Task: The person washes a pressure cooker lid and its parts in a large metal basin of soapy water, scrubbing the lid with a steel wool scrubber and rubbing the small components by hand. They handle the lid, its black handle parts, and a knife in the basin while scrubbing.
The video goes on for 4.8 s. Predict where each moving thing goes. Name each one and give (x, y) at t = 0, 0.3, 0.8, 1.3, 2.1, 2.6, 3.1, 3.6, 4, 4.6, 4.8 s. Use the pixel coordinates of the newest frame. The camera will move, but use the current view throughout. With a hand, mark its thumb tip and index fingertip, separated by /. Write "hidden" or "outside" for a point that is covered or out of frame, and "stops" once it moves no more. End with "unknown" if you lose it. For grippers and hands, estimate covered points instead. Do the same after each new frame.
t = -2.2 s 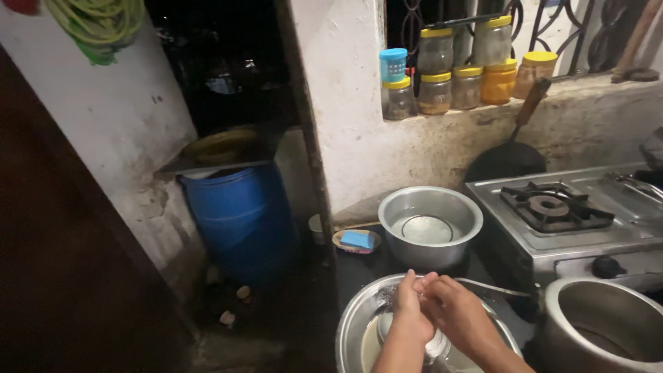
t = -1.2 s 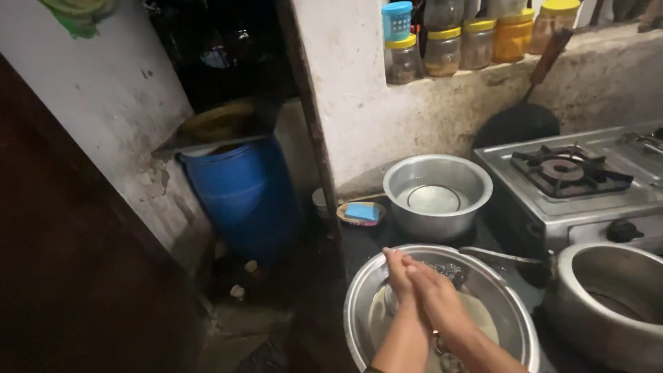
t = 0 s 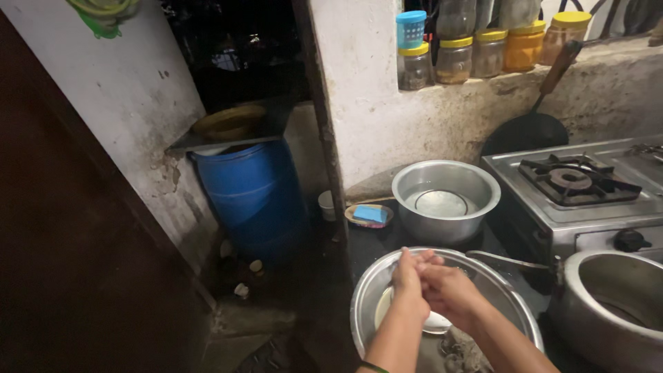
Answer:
grey-brown dishcloth: (464, 354) (464, 354) (464, 354) (464, 354) (464, 354) (464, 354) (464, 354) (466, 365) (497, 365) (502, 351) (518, 323)
left hand: (405, 249)/(432, 253) (421, 265)/(437, 269) (427, 265)/(432, 266) (427, 260)/(435, 267) (427, 257)/(435, 266) (425, 257)/(439, 259) (429, 260)/(439, 265) (435, 311)/(438, 302) (422, 351)/(423, 335) (439, 359)/(435, 340) (438, 364)/(435, 343)
right hand: (425, 268)/(418, 275) (444, 261)/(435, 263) (438, 281)/(435, 265) (444, 267)/(434, 265) (436, 268)/(434, 271) (438, 270)/(429, 262) (438, 263)/(436, 269) (458, 345)/(460, 333) (477, 326)/(475, 319) (485, 279)/(481, 280) (486, 250)/(481, 249)

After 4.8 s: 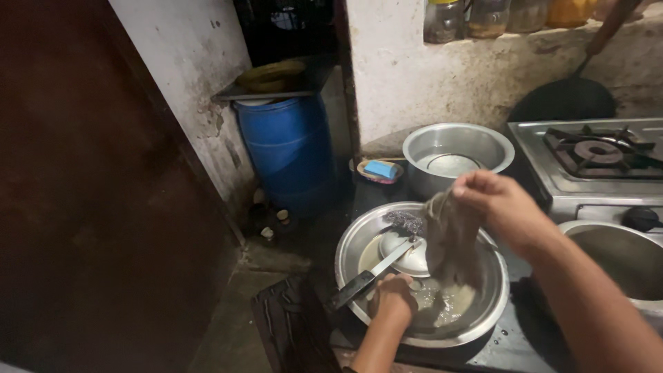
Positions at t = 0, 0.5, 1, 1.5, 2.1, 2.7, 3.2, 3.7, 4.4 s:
grey-brown dishcloth: (453, 240) (480, 221) (461, 277) (461, 277) (456, 282) (470, 268) stops
left hand: (407, 298)/(410, 281) (405, 290)/(410, 281) (407, 294)/(402, 290) (397, 284)/(399, 285) (410, 294)/(402, 286) (411, 291)/(404, 285) (412, 292)/(403, 284) (410, 291)/(402, 285) (406, 289)/(405, 282)
right hand: (458, 191)/(455, 190) (479, 177)/(473, 173) (416, 283)/(414, 280) (409, 280)/(414, 276) (449, 255)/(448, 254) (429, 288)/(429, 284) (430, 269)/(427, 274) (422, 274)/(418, 276) (414, 277)/(408, 278)

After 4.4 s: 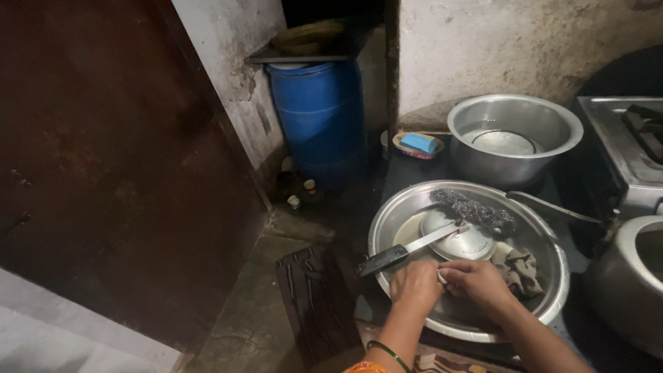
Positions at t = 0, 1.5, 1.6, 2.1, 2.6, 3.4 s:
right hand: (445, 270)/(438, 270) (448, 283)/(446, 270) (448, 284)/(447, 271) (446, 285)/(447, 270) (447, 281)/(447, 271) (451, 286)/(454, 274)

